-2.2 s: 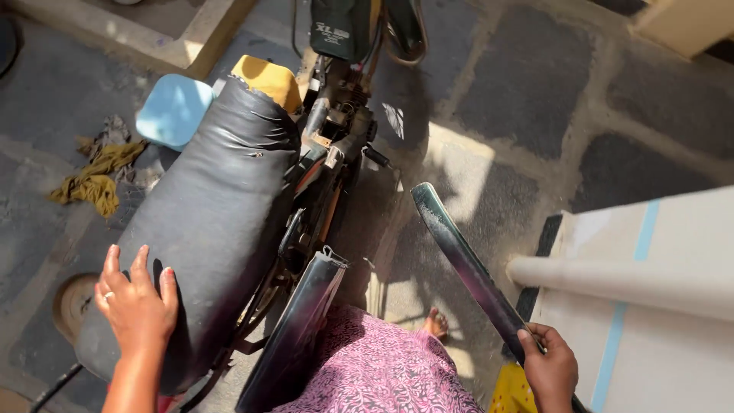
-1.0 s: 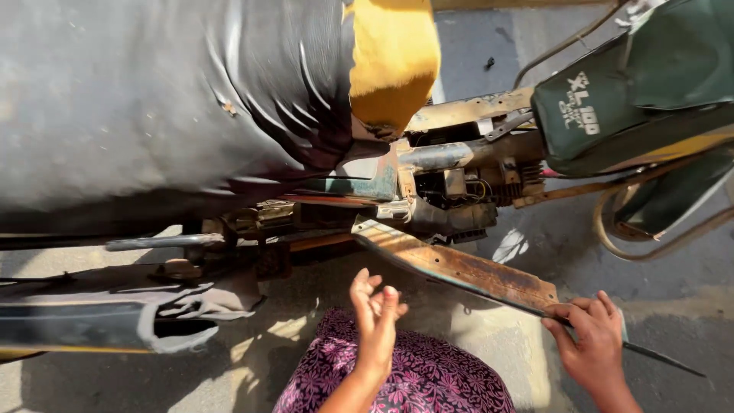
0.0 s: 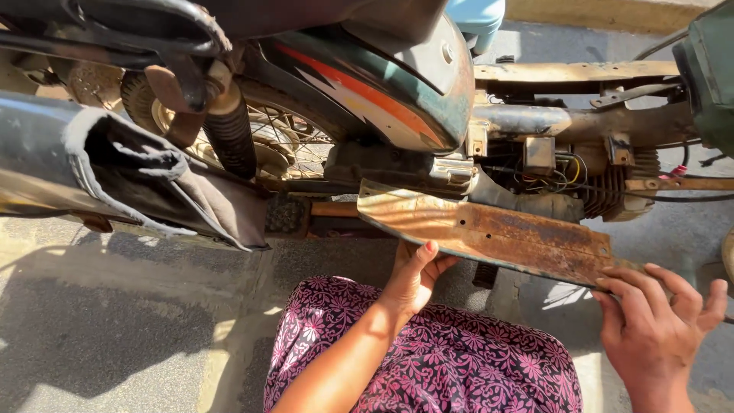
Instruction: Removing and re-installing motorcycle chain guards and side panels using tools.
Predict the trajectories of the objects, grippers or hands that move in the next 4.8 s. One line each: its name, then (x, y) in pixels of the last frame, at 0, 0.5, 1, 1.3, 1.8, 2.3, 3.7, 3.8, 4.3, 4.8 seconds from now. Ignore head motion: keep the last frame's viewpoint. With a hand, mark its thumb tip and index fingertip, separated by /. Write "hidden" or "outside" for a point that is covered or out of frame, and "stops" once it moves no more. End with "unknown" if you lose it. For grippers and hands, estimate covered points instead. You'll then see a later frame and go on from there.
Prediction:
dark green rusty metal side panel: (545, 248) (525, 227) (508, 225) (507, 200) (468, 171) (462, 163) (426, 207) (428, 200) outside (695, 277)
left hand: (431, 246)/(434, 219) (421, 220)/(412, 193) (410, 205)/(407, 191) (405, 193)/(400, 189) (366, 180)/(379, 176) (359, 171)/(371, 170) (427, 200)/(366, 170) (462, 202)/(386, 162) outside outside
right hand: (603, 290)/(611, 293) (577, 265)/(582, 265) (556, 238)/(564, 228) (548, 198)/(550, 188) (503, 156)/(504, 151) (572, 174)/(600, 172) (483, 243)/(561, 244) (464, 226)/(539, 225) (489, 188)/(547, 185) (523, 222)/(568, 217)

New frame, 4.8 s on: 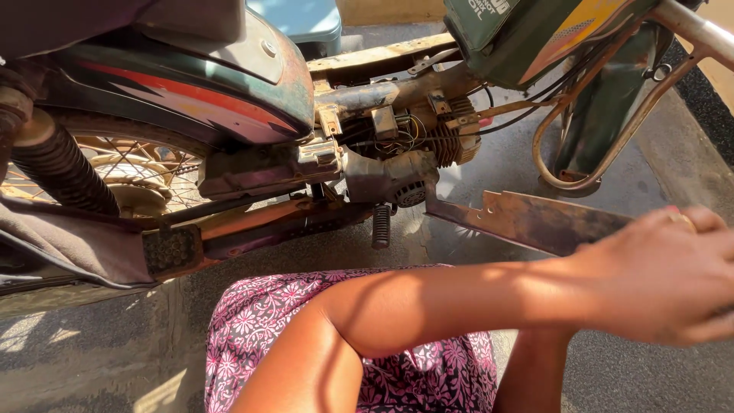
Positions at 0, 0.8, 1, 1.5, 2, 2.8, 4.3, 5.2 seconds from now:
dark green rusty metal side panel: (579, 227) (422, 219) (389, 203) (374, 202) (382, 202) (373, 199) (389, 183) (367, 174)
left hand: outside (517, 200)/(535, 166) (464, 163)/(477, 128) (452, 149)/(450, 107) (474, 201)/(473, 171) (462, 193)/(459, 170) (383, 173)/(387, 157) (386, 191)/(385, 168)
right hand: (446, 220)/(481, 207) (414, 213)/(428, 201) (415, 209)/(422, 198) (411, 199)/(399, 201) (406, 214)/(392, 209) (413, 223)/(401, 232) (387, 188)/(375, 193) (400, 180)/(386, 180)

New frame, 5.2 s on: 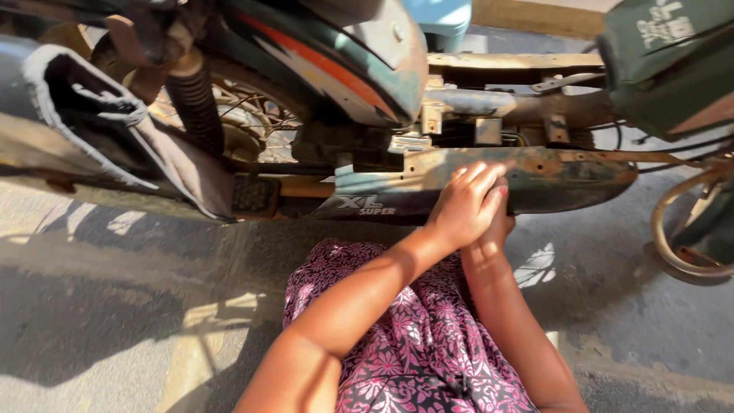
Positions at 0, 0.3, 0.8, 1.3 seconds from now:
dark green rusty metal side panel: (476, 170) (476, 180) (462, 183) (461, 170)
left hand: (498, 190)/(503, 167) (375, 216)/(368, 219) (353, 188)/(358, 190) (346, 166)/(353, 175)
right hand: (507, 183)/(488, 181) (504, 182)/(493, 192) (505, 189)/(488, 202) (508, 183)/(498, 198)

